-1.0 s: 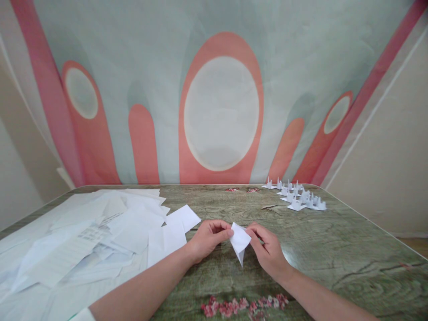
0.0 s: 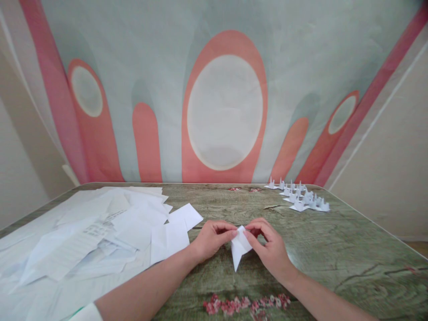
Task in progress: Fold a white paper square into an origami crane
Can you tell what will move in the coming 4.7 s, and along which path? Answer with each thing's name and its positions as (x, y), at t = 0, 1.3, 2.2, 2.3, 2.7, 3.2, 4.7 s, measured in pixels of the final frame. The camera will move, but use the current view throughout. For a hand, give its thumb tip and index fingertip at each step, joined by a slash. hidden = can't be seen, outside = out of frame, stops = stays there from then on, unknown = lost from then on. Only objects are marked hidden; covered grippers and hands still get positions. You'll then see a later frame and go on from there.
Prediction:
partly folded white origami paper: (239, 245) (241, 253) (242, 257) (241, 258) (242, 256) (240, 248) (243, 233)
left hand: (238, 234)/(241, 235) (238, 233)/(241, 240) (239, 237)/(240, 242) (238, 236)/(240, 242) (242, 243)/(243, 239) (237, 231)/(234, 224) (236, 233)/(237, 227)
right hand: (247, 234)/(247, 232) (245, 236)/(244, 240) (244, 238)/(243, 243) (244, 239)/(243, 243) (244, 238)/(244, 242) (246, 233)/(245, 237) (254, 236)/(248, 235)

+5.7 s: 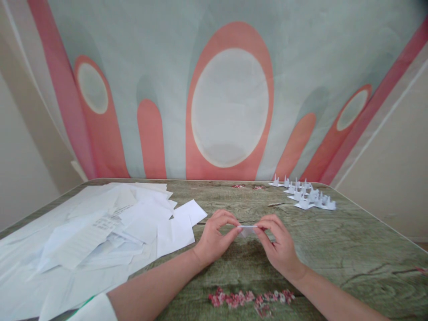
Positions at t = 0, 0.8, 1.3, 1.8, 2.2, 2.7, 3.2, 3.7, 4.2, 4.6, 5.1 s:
partly folded white origami paper: (248, 230) (246, 237) (243, 239) (243, 240) (242, 239) (242, 238) (245, 226) (243, 233) stops
left hand: (242, 228)/(242, 230) (240, 228)/(240, 232) (239, 227)/(238, 231) (242, 229)/(243, 235) (242, 229)/(242, 235) (243, 230)/(243, 232) (240, 225)/(241, 220) (241, 227)/(238, 228) (240, 227)/(239, 230) (243, 231)/(244, 232) (243, 230)/(242, 231)
right hand: (258, 229)/(255, 230) (253, 234)/(250, 225) (250, 235)/(248, 232) (249, 234)/(245, 232) (249, 234)/(245, 233) (249, 233)/(246, 236) (255, 227)/(252, 227) (252, 233)/(246, 233) (251, 235)/(242, 226) stops

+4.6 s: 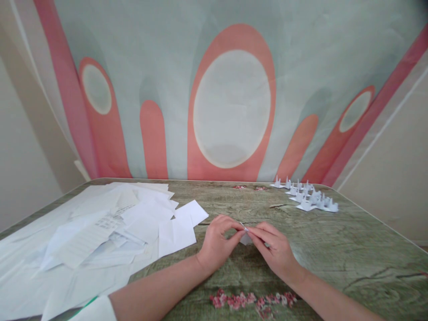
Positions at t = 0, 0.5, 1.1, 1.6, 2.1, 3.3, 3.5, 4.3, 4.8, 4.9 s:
partly folded white origami paper: (245, 235) (245, 235) (246, 235) (245, 236) (245, 238) (246, 245) (248, 247) (248, 236) (248, 233) (248, 232)
left hand: (245, 232)/(245, 233) (245, 231)/(244, 232) (245, 231)/(245, 232) (244, 231)/(245, 232) (247, 232)/(247, 233) (247, 237)/(246, 228) (248, 240)/(246, 224) (248, 246)/(248, 223) (249, 241)/(248, 247) (246, 237)/(244, 248)
right hand: (253, 236)/(243, 228) (252, 237)/(244, 227) (253, 238)/(244, 228) (253, 238)/(243, 228) (252, 238)/(244, 233) (248, 234)/(246, 239) (248, 234)/(245, 241) (251, 227)/(249, 232) stops

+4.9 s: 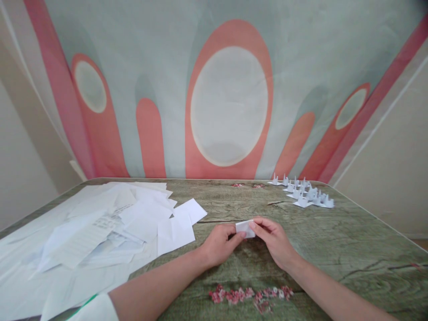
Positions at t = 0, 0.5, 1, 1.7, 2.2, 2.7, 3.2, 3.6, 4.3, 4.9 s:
partly folded white origami paper: (245, 229) (242, 227) (242, 224) (243, 229) (245, 231) (246, 230) (244, 229) (237, 222) (239, 230) (239, 231)
left hand: (244, 234)/(242, 245) (240, 229)/(241, 237) (246, 234)/(245, 221) (232, 229)/(243, 227) (239, 231)/(245, 230) (239, 232)/(247, 232) (236, 215)/(243, 217) (238, 221)/(235, 208) (240, 224)/(238, 222) (240, 224)/(238, 223)
right hand: (251, 226)/(247, 226) (252, 223)/(248, 226) (257, 227)/(252, 227) (252, 233)/(245, 229) (252, 231)/(245, 231) (255, 230)/(246, 228) (256, 230)/(247, 228) (253, 224)/(247, 216) (246, 231)/(245, 232) (248, 230)/(248, 232)

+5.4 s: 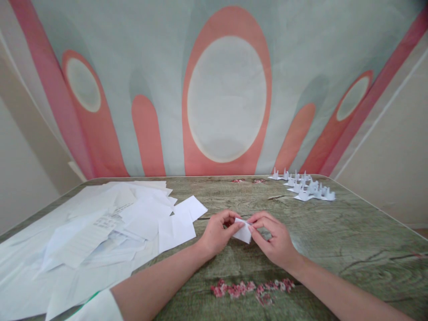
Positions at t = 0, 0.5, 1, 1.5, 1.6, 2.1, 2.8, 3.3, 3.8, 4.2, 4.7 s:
partly folded white origami paper: (242, 231) (243, 231) (243, 230) (243, 231) (244, 231) (244, 231) (245, 230) (243, 225) (241, 221) (241, 225) (244, 221)
left hand: (243, 223)/(242, 222) (244, 224)/(242, 224) (244, 224)/(242, 225) (243, 223)/(241, 226) (243, 223)/(240, 226) (243, 224)/(240, 227) (244, 222)/(240, 229) (242, 217)/(236, 223) (239, 213)/(233, 220) (241, 216)/(236, 221) (243, 222)/(241, 236)
right hand: (252, 230)/(251, 233) (251, 225)/(254, 231) (250, 226)/(254, 231) (250, 225)/(255, 231) (250, 226)/(255, 231) (249, 224)/(252, 218) (242, 228)/(242, 236) (243, 225)/(249, 238) (250, 219)/(253, 245) (244, 229)/(246, 238) (247, 224)/(245, 233)

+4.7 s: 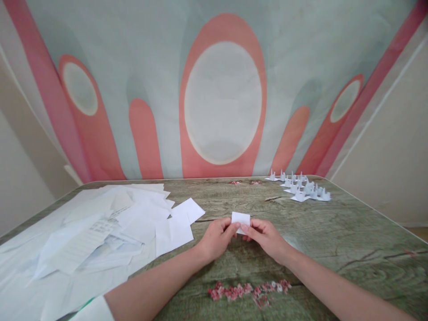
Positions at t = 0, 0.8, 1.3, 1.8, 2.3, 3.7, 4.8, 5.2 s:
partly folded white origami paper: (241, 223) (239, 262) (247, 268) stops
left hand: (240, 224)/(238, 238) (241, 249)/(242, 253) (246, 296)/(247, 282) (244, 296)/(243, 284) (244, 297)/(242, 285) (249, 316)/(249, 279) (249, 318)/(247, 283) (250, 317)/(246, 285)
right hand: (244, 226)/(242, 235) (261, 269)/(244, 251) (257, 278)/(252, 279) (261, 286)/(253, 277) (254, 266)/(255, 272) (254, 265)/(254, 270) stops

